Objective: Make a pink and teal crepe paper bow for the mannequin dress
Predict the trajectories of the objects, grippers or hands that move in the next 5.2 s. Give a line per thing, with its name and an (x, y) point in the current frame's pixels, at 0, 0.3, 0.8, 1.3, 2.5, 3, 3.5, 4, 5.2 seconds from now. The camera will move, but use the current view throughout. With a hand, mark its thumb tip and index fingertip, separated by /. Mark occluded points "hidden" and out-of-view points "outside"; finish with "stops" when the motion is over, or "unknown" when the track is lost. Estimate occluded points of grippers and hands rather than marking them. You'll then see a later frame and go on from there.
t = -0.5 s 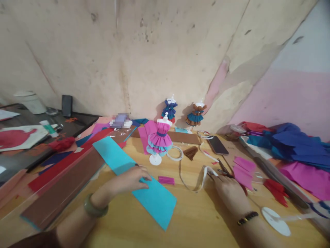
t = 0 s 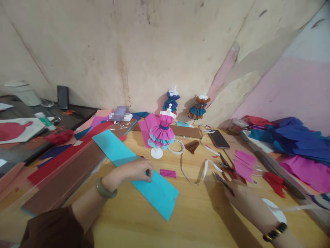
teal crepe paper strip: (137, 174) (140, 174) (140, 177) (142, 181) (146, 181) stops
small black thread snips: (224, 183) (230, 194) (184, 176) (161, 180) (147, 173) (142, 174) stops
left hand: (148, 180)/(149, 181) (149, 180)/(150, 181) (147, 178)/(150, 182) (147, 182)/(148, 185) (139, 175)/(141, 177) stops
right hand: (227, 186)/(225, 190) (238, 201)/(234, 200) (189, 179)/(187, 182) (164, 177)/(168, 187) (151, 170)/(158, 175) (147, 173)/(155, 176) (146, 175)/(154, 176) (146, 174)/(154, 176) (145, 177)/(151, 179)

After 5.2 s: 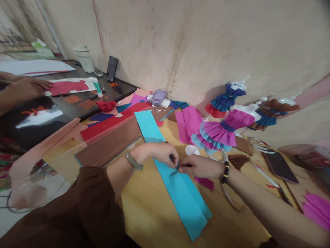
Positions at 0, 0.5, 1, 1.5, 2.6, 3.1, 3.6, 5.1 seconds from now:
right hand: (179, 171)/(185, 176) (179, 170)/(188, 175) (177, 171)/(184, 176) (177, 171)/(184, 178) (175, 172)/(184, 177) (174, 174)/(184, 178) (174, 174)/(185, 179) (185, 171)/(191, 179)

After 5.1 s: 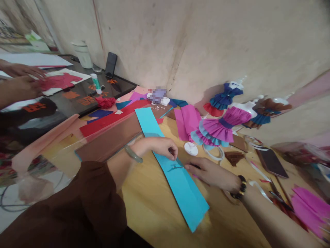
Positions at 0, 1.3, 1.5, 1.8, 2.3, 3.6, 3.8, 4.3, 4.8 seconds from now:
teal crepe paper strip: (170, 167) (148, 145) (146, 146) (143, 147) (143, 148) (143, 140) stops
small black thread snips: (184, 166) (198, 173) (195, 164) (188, 185) (182, 188) (204, 173) (204, 181) (202, 190) (199, 188)
left hand: (171, 160)/(174, 162) (154, 132)/(151, 134) unknown
right hand: (184, 166)/(190, 174) (198, 176)/(194, 180) (196, 167)/(191, 164) (189, 184)/(182, 180) (185, 187)/(178, 181) (207, 177)/(197, 172) (209, 184)/(202, 183) (205, 193)/(197, 186) (202, 193)/(195, 188)

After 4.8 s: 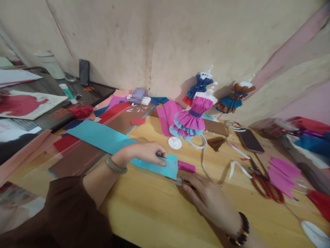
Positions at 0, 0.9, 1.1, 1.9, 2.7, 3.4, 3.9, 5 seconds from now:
small black thread snips: (183, 181) (182, 182) (180, 182) (180, 181) (178, 180) (176, 180) (175, 179) (171, 177)
right hand: (185, 185)/(179, 181) (183, 185)/(177, 181) (181, 184)/(175, 180) (180, 184)/(175, 179) (178, 183)/(175, 180) (176, 182)/(174, 179) (173, 181)/(172, 179) (168, 178)/(170, 178)

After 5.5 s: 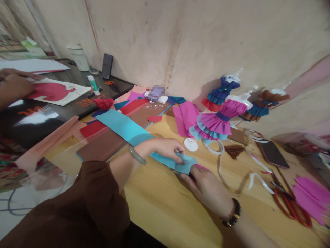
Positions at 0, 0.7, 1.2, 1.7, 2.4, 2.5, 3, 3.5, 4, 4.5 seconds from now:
teal crepe paper strip: (143, 138) (143, 138) (143, 137) (143, 137) (143, 139) (142, 141) stops
small black thread snips: (185, 174) (183, 174) (182, 173) (203, 201) (194, 189) (198, 190) (200, 187) (205, 183) (199, 181) (194, 179)
left hand: (181, 164)/(180, 163) (181, 164)/(180, 162) (183, 164)/(179, 162) (181, 163)/(178, 160) (177, 168)/(174, 162) (176, 169)/(173, 163) (181, 169)/(178, 167) (181, 166)/(175, 164) (180, 168)/(177, 166) (180, 167)/(177, 166)
right hand: (182, 174)/(188, 179) (181, 173)/(187, 179) (179, 173)/(185, 179) (207, 199)/(190, 181) (200, 186)/(192, 183) (204, 187)/(196, 184) (201, 192)/(196, 184) (207, 189)/(202, 179) (199, 184)/(197, 179) (192, 181)/(191, 178)

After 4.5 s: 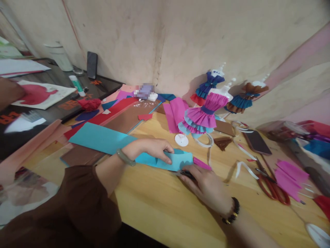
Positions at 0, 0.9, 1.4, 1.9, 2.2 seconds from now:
right hand: (183, 176)/(182, 173) (180, 176)/(180, 173) (178, 175)/(178, 173) (177, 175)/(176, 172) (175, 174)/(179, 173)

